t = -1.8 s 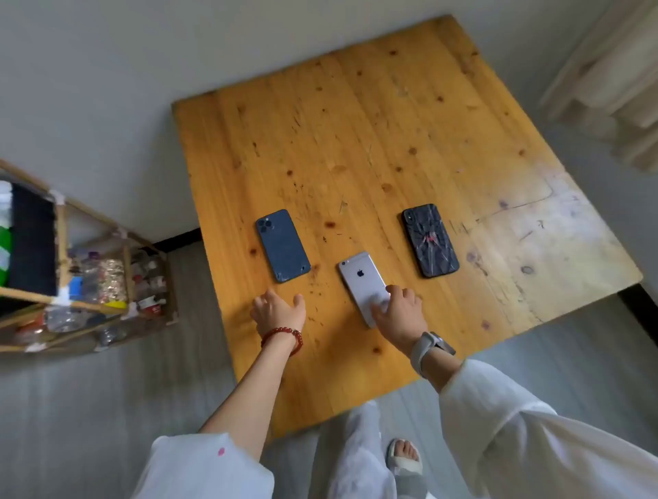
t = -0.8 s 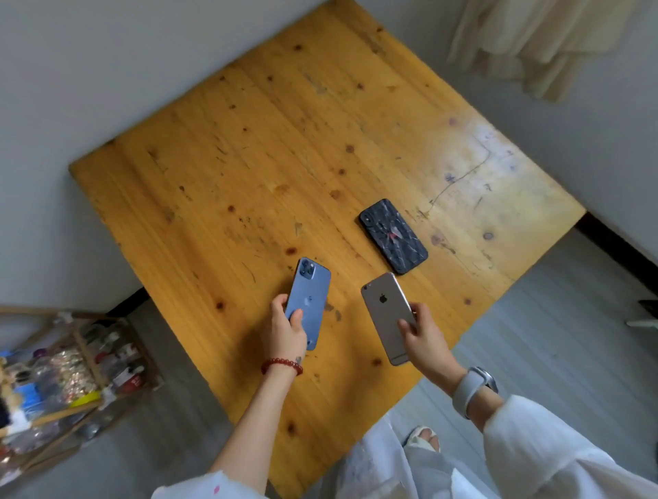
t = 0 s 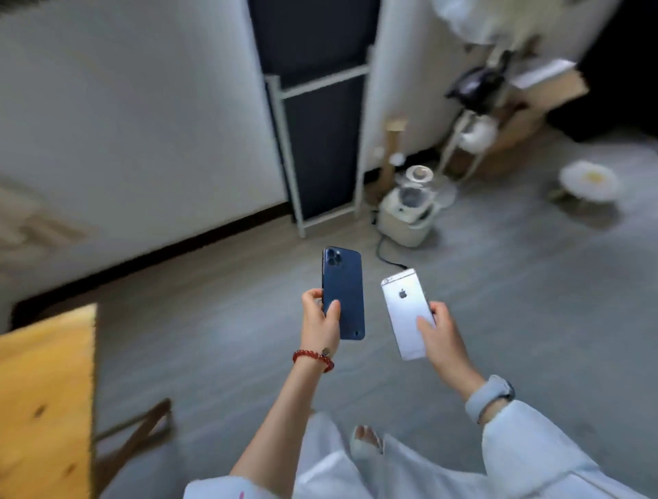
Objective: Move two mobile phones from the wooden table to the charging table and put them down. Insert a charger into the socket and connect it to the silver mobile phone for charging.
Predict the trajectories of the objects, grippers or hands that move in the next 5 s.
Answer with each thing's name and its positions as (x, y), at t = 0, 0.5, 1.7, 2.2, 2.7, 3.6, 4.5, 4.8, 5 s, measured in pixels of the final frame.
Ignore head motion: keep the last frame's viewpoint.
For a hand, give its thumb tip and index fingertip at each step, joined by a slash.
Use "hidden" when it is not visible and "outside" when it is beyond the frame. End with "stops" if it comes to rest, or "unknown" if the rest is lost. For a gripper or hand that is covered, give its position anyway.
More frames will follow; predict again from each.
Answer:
blue phone: (343, 292) (628, 204) outside outside outside outside stops
silver phone: (408, 314) outside outside outside outside stops
left hand: (332, 301)/(327, 296) (591, 214)/(590, 207) outside outside outside outside outside outside outside
right hand: (419, 317)/(418, 309) outside outside outside outside outside outside outside outside

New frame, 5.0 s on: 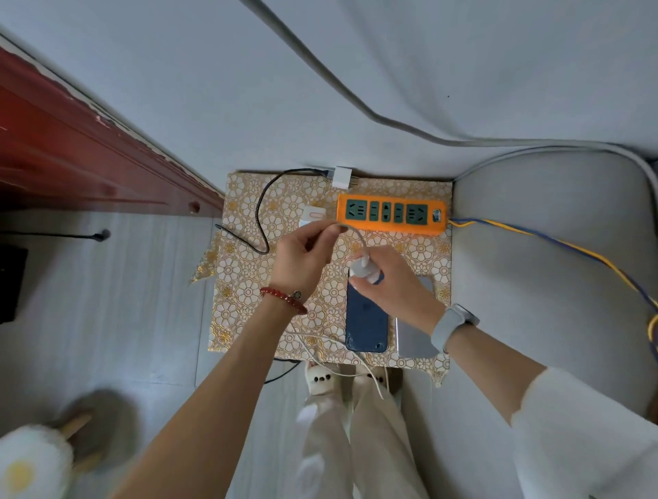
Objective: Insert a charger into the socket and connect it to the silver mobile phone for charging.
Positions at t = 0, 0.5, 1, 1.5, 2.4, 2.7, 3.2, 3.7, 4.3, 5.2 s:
white charger with cable: (365, 270) (423, 209) (422, 204) (415, 214) (416, 210) (414, 211) (413, 212) (413, 213) (415, 211) (411, 207)
left hand: (335, 226)/(346, 226) (326, 253)/(330, 257) (313, 213)/(315, 215) (307, 205)/(310, 207) (294, 264)/(298, 262) (307, 266)/(305, 265) (292, 253)/(302, 243) (280, 284)/(298, 299) (280, 328)/(288, 342) (361, 320)/(364, 300)
right hand: (350, 275)/(353, 259) (426, 223)/(417, 198) (428, 212)/(415, 185) (412, 218)/(407, 188) (415, 245)/(429, 215) (340, 320)/(329, 300) (340, 331)/(328, 336) (333, 342)/(316, 359) (470, 324)/(464, 328) (430, 318)/(423, 321)

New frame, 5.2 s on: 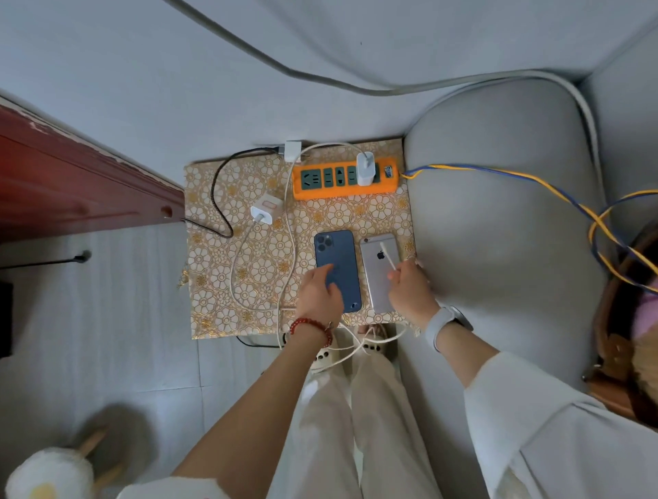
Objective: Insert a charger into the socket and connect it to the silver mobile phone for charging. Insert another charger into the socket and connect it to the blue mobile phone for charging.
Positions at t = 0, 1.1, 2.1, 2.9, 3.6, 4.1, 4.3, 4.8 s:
silver phone: (381, 273) (319, 253) (310, 234) (327, 242) (385, 263) (397, 266) stops
white charger with cable: (266, 209) (266, 209) (266, 209) (266, 209) (266, 209) (266, 209) (266, 209) (250, 219)
left hand: (330, 282)/(332, 263) (308, 254)/(309, 250) (296, 234)/(302, 230) (316, 243)/(317, 237) (372, 260)/(375, 256) (347, 252)/(344, 239) (270, 239)/(263, 221) (226, 227)/(241, 227)
right hand: (396, 269)/(392, 274) (382, 265)/(368, 280) (345, 276)/(346, 306) (354, 290)/(356, 317) (435, 276)/(424, 256) (421, 270)/(412, 252) (373, 252)/(362, 235) (284, 188)/(299, 199)

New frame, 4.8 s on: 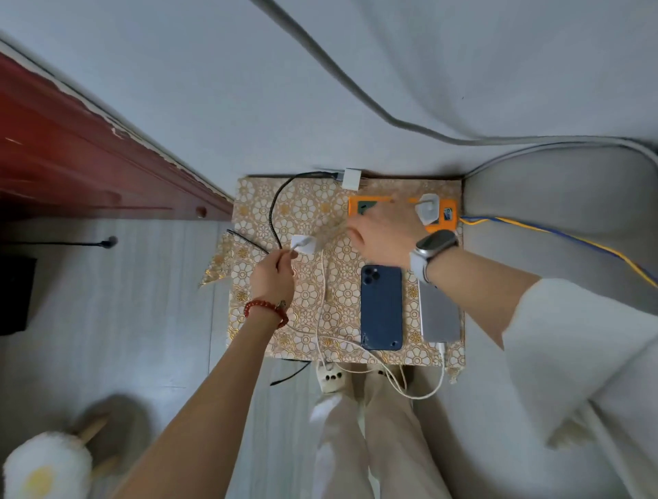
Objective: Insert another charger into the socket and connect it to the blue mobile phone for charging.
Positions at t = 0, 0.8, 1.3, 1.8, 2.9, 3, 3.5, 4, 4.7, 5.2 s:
white charger with cable: (303, 244) (360, 259) (383, 251) (408, 202) (410, 203) (410, 204) (402, 206) (402, 210) (402, 208) (404, 215)
left hand: (283, 252)/(296, 252) (337, 279)/(354, 273) (351, 261)/(367, 259) (322, 235)/(327, 238) (328, 205)/(332, 208) (329, 204)/(332, 207) (312, 207)/(317, 210) (321, 204)/(326, 208) (335, 265)/(341, 264) (341, 287)/(348, 280)
right hand: (351, 224)/(362, 235) (412, 288)/(400, 240) (382, 267)/(372, 234) (403, 211)/(403, 183) (405, 216)/(411, 186) (405, 218)/(410, 188) (396, 213)/(397, 184) (398, 213)/(399, 186) (393, 291)/(389, 260) (408, 298)/(392, 309)

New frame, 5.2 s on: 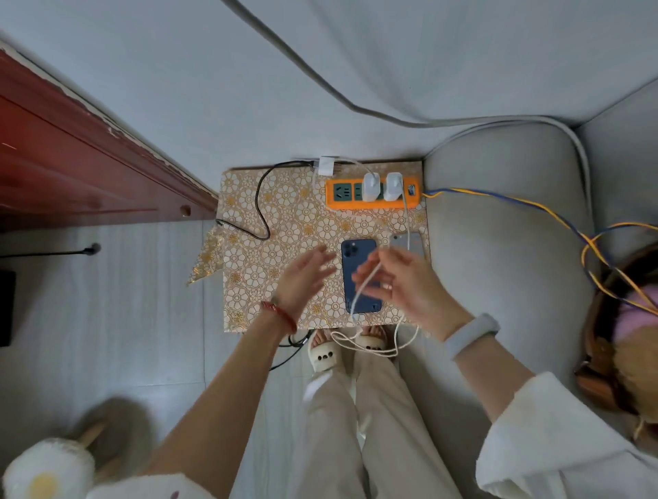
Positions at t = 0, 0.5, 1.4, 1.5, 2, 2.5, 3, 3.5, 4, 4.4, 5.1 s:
blue phone: (361, 276) (361, 276) (361, 276) (361, 276) (361, 276) (361, 276) (361, 276) (361, 276) (361, 276) (361, 276) (353, 288)
left hand: (324, 251)/(329, 247) (272, 264)/(281, 263) (277, 296)/(267, 258) (323, 315)/(321, 270) (315, 307)/(320, 276) (247, 298)/(241, 278) (325, 310)/(332, 304) (284, 328)/(300, 314) (287, 321)/(300, 309) (320, 292)/(322, 278) (341, 290)/(338, 282)
right hand: (379, 253)/(367, 263) (331, 345)/(332, 361) (392, 313)/(385, 329) (372, 310)/(364, 327) (381, 307)/(370, 317) (414, 307)/(414, 321) (415, 292)/(414, 295) (470, 241)/(479, 237) (454, 214)/(439, 206) (389, 278)/(384, 278) (377, 286)/(370, 291)

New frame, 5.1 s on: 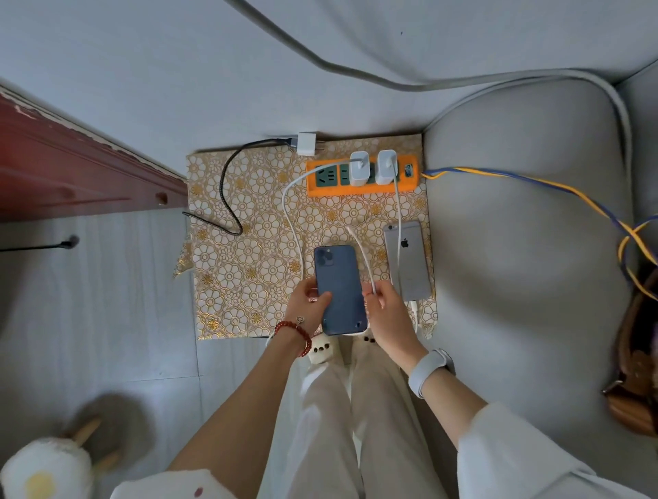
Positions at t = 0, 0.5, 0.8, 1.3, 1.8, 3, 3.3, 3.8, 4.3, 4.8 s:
blue phone: (340, 289) (290, 305) (255, 303) (238, 289) (251, 279) (343, 271) (354, 260) stops
white charger with cable: (359, 168) (355, 172) (349, 178) (345, 185) (350, 181) (359, 168) (359, 168) (361, 168) (366, 171) (360, 187)
left hand: (327, 292)/(324, 282) (272, 304)/(267, 292) (239, 305)/(233, 296) (232, 297)/(226, 298) (245, 289)/(237, 285) (328, 276)/(326, 262) (333, 269)/(335, 252) (304, 210)/(306, 206) (386, 250)/(388, 254) (297, 283)/(272, 251)
right hand: (368, 288)/(360, 294) (338, 298)/(328, 299) (325, 316)/(306, 298) (292, 349)/(289, 363) (302, 337)/(304, 352) (393, 253)/(392, 257) (402, 247)/(399, 265) (401, 253)/(398, 267) (434, 266)/(415, 260) (368, 261)/(352, 254)

